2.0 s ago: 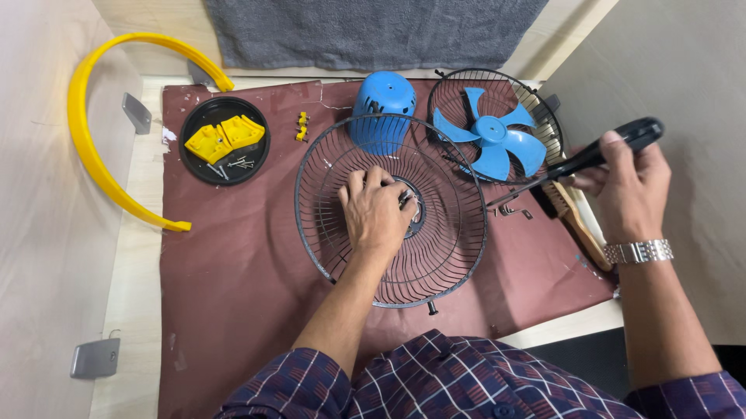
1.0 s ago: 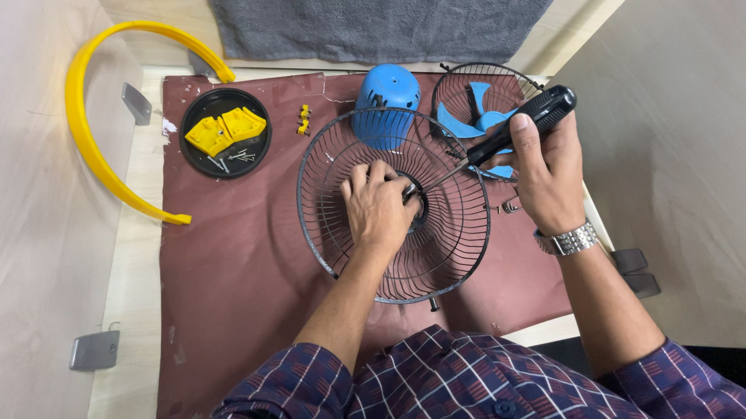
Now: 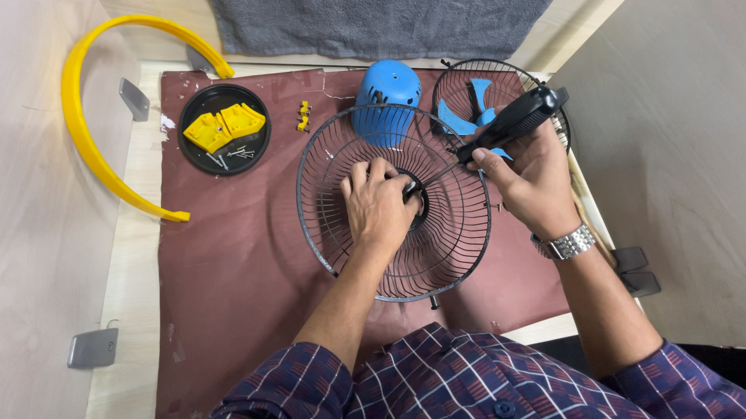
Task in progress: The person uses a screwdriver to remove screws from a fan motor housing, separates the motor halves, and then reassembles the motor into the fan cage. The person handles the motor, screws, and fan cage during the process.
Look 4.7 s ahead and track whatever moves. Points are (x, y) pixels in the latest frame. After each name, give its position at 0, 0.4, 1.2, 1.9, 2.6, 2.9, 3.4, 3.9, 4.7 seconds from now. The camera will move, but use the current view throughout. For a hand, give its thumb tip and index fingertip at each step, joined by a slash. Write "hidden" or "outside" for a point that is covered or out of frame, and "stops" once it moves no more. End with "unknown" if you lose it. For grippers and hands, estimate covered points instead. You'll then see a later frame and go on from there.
black-handled screwdriver: (487, 140) (483, 141) (475, 143) (472, 137) (464, 138) stops
right hand: (479, 155)/(499, 119) (471, 157)/(488, 115) (459, 158)/(472, 115) (461, 150)/(475, 113) (455, 152)/(467, 119) (453, 149)/(463, 113) (454, 149)/(465, 114) (457, 149)/(464, 111) (452, 150)/(462, 121)

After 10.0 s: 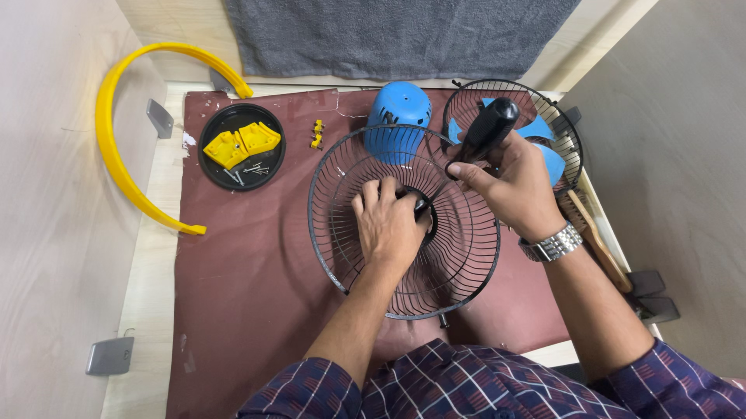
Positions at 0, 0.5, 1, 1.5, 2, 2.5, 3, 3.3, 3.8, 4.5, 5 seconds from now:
right hand: (454, 169)/(462, 138) (449, 168)/(461, 144) (449, 168)/(466, 141) (451, 165)/(467, 140) (451, 170)/(462, 143) (450, 168)/(466, 139) (449, 168)/(474, 146) (453, 166)/(465, 140) (453, 170)/(470, 149) (457, 167)/(471, 144) (454, 175)/(468, 151)

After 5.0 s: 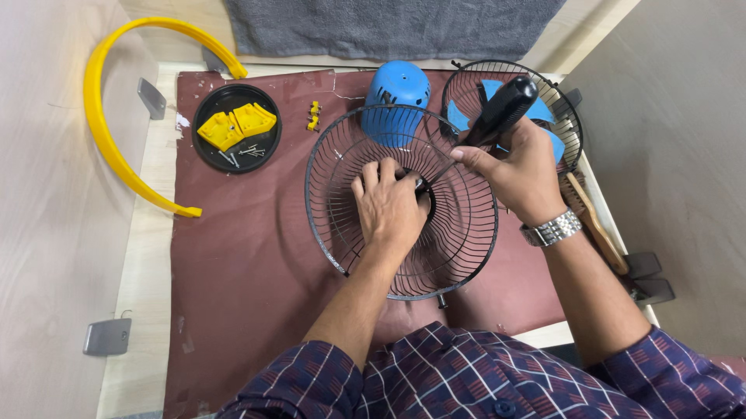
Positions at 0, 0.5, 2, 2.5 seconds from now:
black-handled screwdriver: (478, 134) (477, 140) (557, 136) (530, 208)
right hand: (456, 155)/(471, 130) (452, 158)/(469, 112) (578, 125)/(577, 123) (572, 222)/(558, 229)

